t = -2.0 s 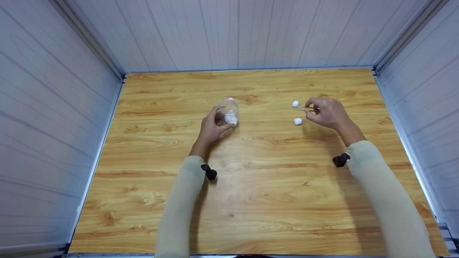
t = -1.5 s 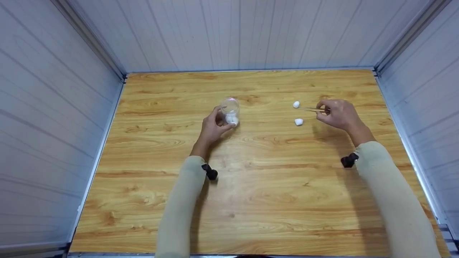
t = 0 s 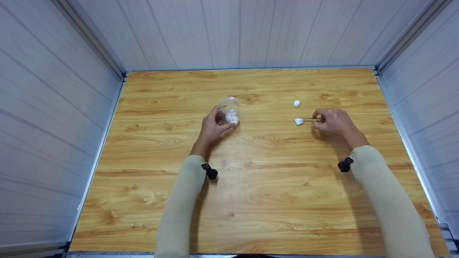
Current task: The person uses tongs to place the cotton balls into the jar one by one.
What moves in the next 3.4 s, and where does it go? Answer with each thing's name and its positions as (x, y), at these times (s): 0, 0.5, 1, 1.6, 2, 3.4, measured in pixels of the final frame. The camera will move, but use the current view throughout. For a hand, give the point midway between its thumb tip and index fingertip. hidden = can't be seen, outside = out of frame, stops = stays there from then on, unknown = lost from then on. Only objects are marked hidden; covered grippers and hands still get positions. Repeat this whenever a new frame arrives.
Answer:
small gold tongs: (311, 120) (311, 120) (312, 119) (311, 119) (313, 115) (310, 103)
white cotton ball: (299, 121) (299, 121) (299, 121) (299, 121) (299, 116) (297, 102)
right hand: (312, 119) (311, 121) (312, 119) (311, 119) (313, 115) (312, 103)

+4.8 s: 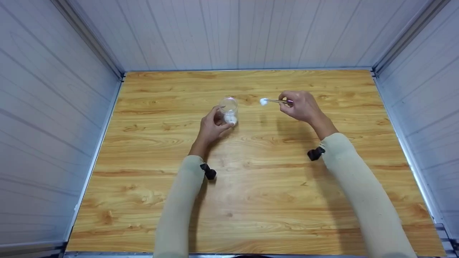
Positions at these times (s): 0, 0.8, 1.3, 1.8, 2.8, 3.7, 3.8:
small gold tongs: (278, 101) (262, 101) (252, 100) (246, 102) (244, 105) (250, 99) (253, 99)
white cotton ball: (263, 102) (248, 101) (238, 101) (231, 102) hidden hidden hidden
right hand: (278, 101) (262, 100) (252, 100) (246, 101) (244, 105) (252, 99) (254, 99)

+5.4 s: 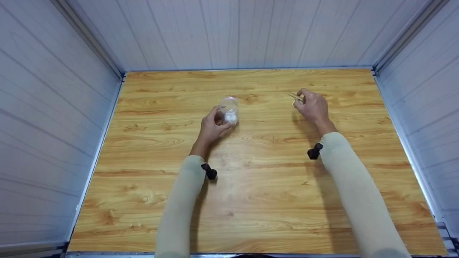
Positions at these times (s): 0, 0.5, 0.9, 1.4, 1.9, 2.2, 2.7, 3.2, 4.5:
small gold tongs: (296, 96) (302, 97) (304, 102) (304, 106) (304, 106) (303, 106) (304, 106) (305, 103) (287, 95)
white cotton ball: hidden (295, 104) (295, 104) (295, 104) (295, 104) (295, 104) (295, 104) (296, 102) (277, 92)
right hand: (294, 96) (303, 98) (305, 104) (303, 107) (303, 107) (303, 108) (303, 107) (305, 104) (288, 95)

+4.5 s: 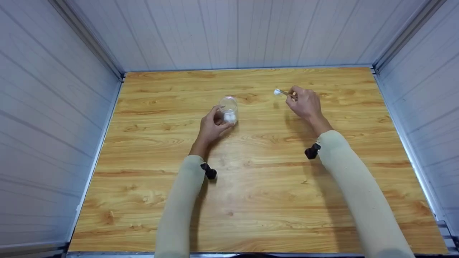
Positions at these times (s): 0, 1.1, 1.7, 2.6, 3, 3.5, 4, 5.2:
small gold tongs: (287, 94) (264, 94) (252, 96) (243, 101) (242, 102) (245, 101) (258, 99) (273, 109)
white cotton ball: (277, 92) (252, 92) (240, 95) (230, 100) hidden hidden hidden hidden
right hand: (287, 94) (263, 94) (252, 97) (243, 102) (243, 102) (247, 102) (258, 100) (275, 110)

